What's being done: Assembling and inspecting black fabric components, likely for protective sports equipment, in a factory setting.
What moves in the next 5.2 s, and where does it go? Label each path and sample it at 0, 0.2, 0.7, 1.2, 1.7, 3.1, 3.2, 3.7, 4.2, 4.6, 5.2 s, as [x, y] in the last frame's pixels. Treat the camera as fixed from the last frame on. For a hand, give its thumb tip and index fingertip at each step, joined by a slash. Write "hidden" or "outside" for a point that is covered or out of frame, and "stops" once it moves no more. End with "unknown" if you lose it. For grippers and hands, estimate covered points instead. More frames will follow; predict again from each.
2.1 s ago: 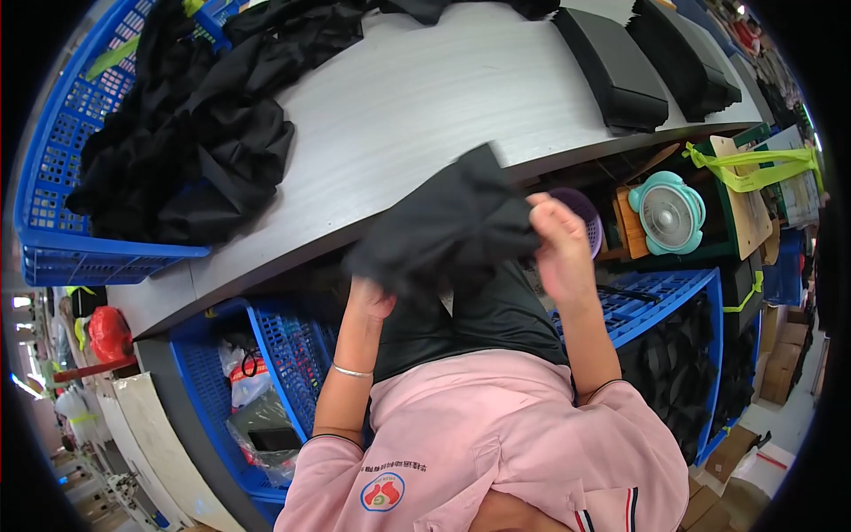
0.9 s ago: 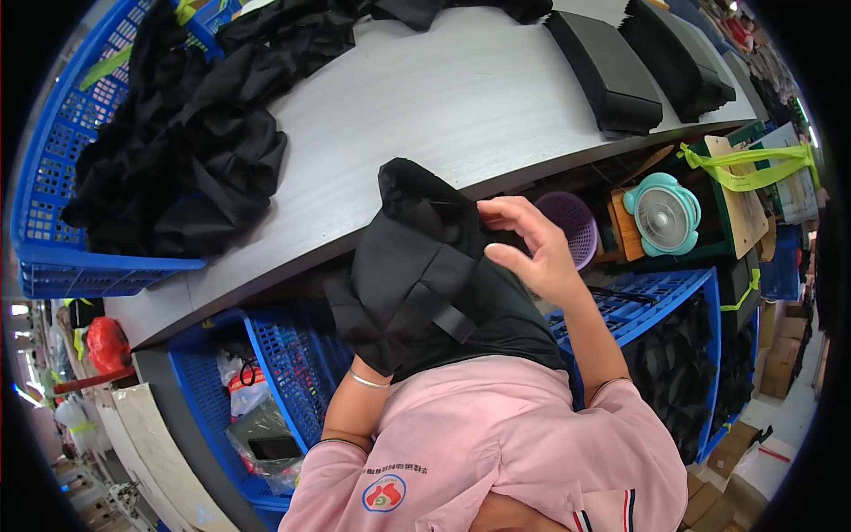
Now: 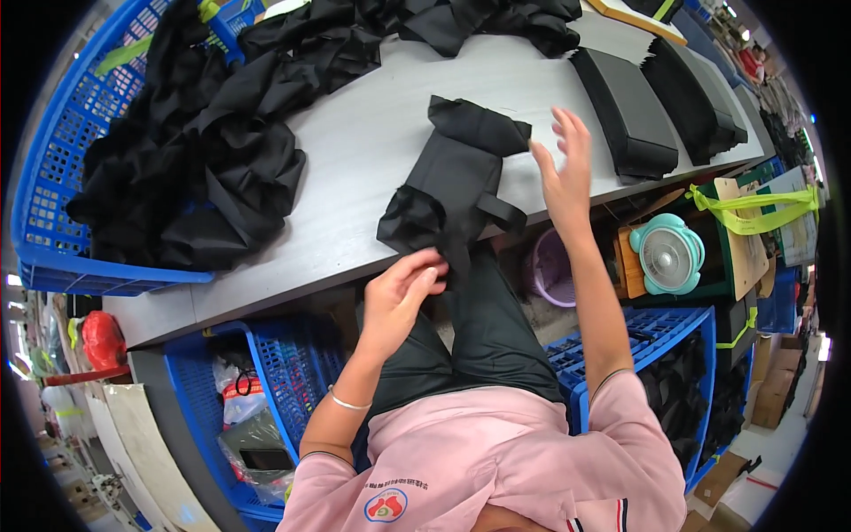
black fabric sleeve with loop: [452, 184] [465, 186] [485, 179] [429, 130] [446, 142] [462, 140] [462, 140] [462, 140] [462, 140] [462, 140] [451, 122]
dark gray foam panel: [630, 101] [630, 101] [630, 101] [630, 101] [630, 101] [625, 93] [626, 92] [561, 202] [514, 273] [481, 267] [497, 249]
left hand: [434, 274]/[437, 252] [393, 232]/[381, 207] [466, 257]/[467, 243] [404, 171]/[395, 167] [425, 202]/[405, 176] [447, 173]/[424, 131] [462, 187]/[423, 144] [506, 253]/[526, 238] [518, 285]/[543, 260] [508, 292]/[515, 281] [414, 192]/[428, 156]
right hand: [540, 133]/[548, 114] [529, 243]/[540, 237] [472, 240]/[482, 234] [521, 174]/[529, 169] [460, 199]/[468, 191] [627, 111]/[631, 117] [626, 109]/[631, 113] [556, 256]/[561, 248] [542, 338]/[545, 340] [508, 336]/[538, 295] [518, 294]/[528, 253]

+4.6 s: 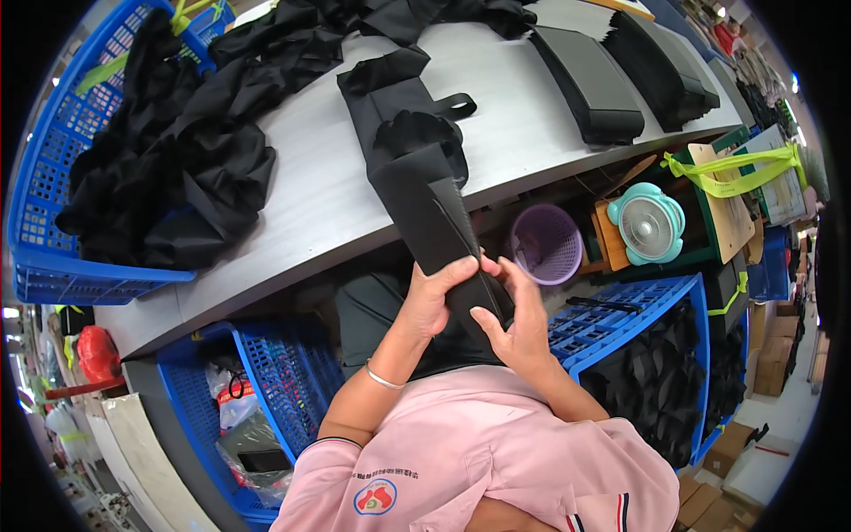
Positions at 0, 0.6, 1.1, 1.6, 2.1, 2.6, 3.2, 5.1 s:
black fabric sleeve with loop: [399, 113] [400, 102] [461, 150] [489, 160] [482, 168] [475, 154] [468, 153] [470, 254]
dark gray foam panel: [445, 239] [457, 218] [473, 241] [490, 266] hidden hidden hidden hidden
left hand: [474, 261]/[482, 252] [378, 176]/[389, 141] [468, 251]/[498, 229] [472, 245]/[453, 191] [474, 257]/[476, 210] [443, 264]/[430, 215] [446, 256]/[457, 242] [418, 263]/[428, 247]
right hand: [480, 307]/[505, 262] [486, 264]/[491, 222] [475, 219]/[474, 199] [513, 190]/[494, 172] [514, 204]/[490, 189] [495, 192]/[485, 179] [448, 237]/[446, 216] [500, 256]/[495, 257]

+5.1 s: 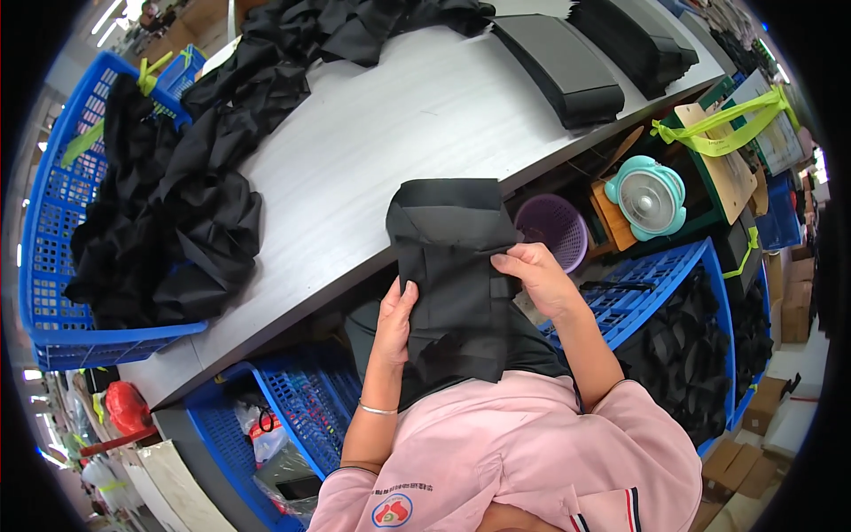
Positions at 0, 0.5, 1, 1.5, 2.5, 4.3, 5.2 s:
black fabric sleeve with loop: [455, 277] [465, 292] [463, 287] [444, 300] hidden hidden hidden
black fabric sleeve with loop: hidden hidden hidden hidden hidden [471, 250] [373, 262]
left hand: [415, 283]/[424, 264] [425, 287]/[438, 277] [448, 293]/[446, 279] [444, 298]/[445, 283] [317, 267]/[310, 257] [543, 351]/[532, 345] [299, 189]/[314, 189]
right hand: [494, 264]/[490, 266] [480, 263]/[474, 259] [505, 255]/[510, 255] [482, 334]/[476, 306] [638, 290]/[657, 277] [419, 186]/[409, 175] [451, 337]/[447, 323]

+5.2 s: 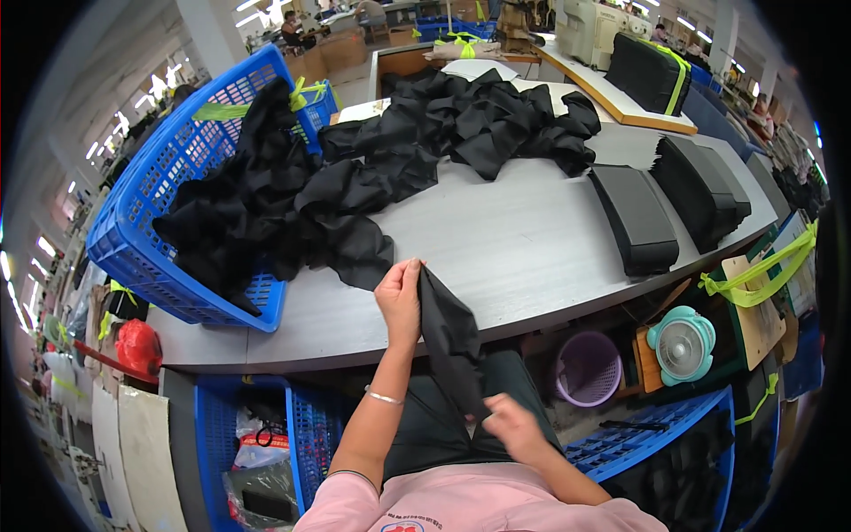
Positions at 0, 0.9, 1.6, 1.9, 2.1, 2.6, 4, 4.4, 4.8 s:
black fabric sleeve with loop: [452, 339] [503, 399] [520, 415] [480, 355] [456, 363] [442, 392] [382, 299] [431, 288] [477, 278]
left hand: [415, 260]/[424, 266] [477, 358]/[488, 366] [519, 434]/[540, 396] [515, 398]/[524, 349] [490, 390]/[481, 336] [475, 405]/[468, 357] [387, 318]/[399, 300] [424, 308]/[442, 297] [439, 343]/[442, 331]
right hand: [490, 419]/[490, 408] [541, 373]/[527, 373] [482, 382]/[488, 396] [444, 420]/[448, 418] [472, 406]/[466, 413] [490, 356]/[503, 343] [545, 318]/[556, 321] [486, 335]/[495, 308] [522, 314]/[531, 292]

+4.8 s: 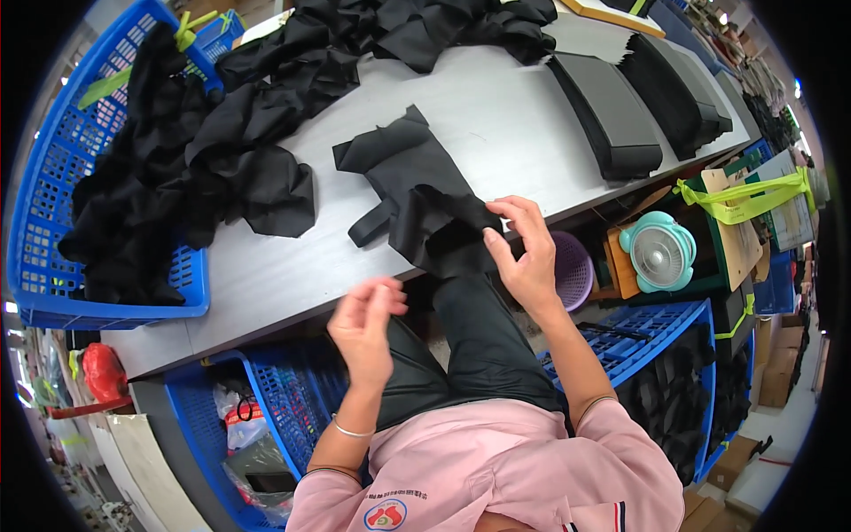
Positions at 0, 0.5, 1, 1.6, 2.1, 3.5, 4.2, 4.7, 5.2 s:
black fabric sleeve with loop: [423, 197] [437, 179] [458, 171] [441, 179] [443, 175] [458, 171] [458, 171] [469, 160] [515, 222]
dark gray foam panel: [609, 104] [609, 104] [609, 104] [609, 104] [609, 104] [566, 201] [507, 286] [514, 291] [516, 319]
left hand: [388, 286]/[389, 269] [433, 223]/[453, 218] [467, 239]/[457, 226] [458, 262]/[443, 248] [399, 234]/[393, 198] [520, 280]/[526, 252] [511, 304]/[508, 285] [441, 232]/[459, 187] [487, 323]/[486, 272]
right hand: [486, 236]/[495, 208] [472, 232]/[484, 233] [475, 232]/[480, 233] [478, 231]/[483, 233] [510, 223]/[519, 185] [568, 268]/[574, 259] [525, 338]/[535, 303] [532, 313]/[533, 279] [522, 244]/[519, 219]

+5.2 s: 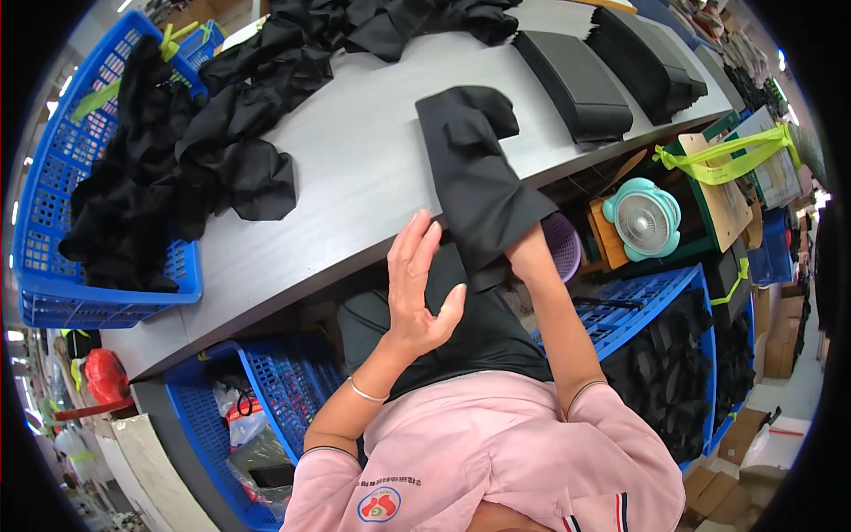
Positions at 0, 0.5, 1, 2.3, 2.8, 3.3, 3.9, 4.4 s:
black fabric sleeve with loop: [476, 180] [488, 176] [481, 177] [481, 178] [469, 167] [473, 202] [485, 260] [496, 282]
left hand: [460, 283]/[449, 226] [463, 264]/[465, 216] [461, 276]/[465, 226] [433, 261]/[436, 239] [441, 263]/[441, 256] [409, 273]/[400, 255] [435, 290]/[437, 288] [441, 289]/[443, 271]
right hand: [491, 206]/[487, 184] [518, 198]/[498, 185] [510, 205]/[488, 192] [458, 248]/[456, 228] [437, 246]/[442, 229] [445, 291]/[442, 263] [530, 230]/[540, 242] [496, 242]/[515, 249]

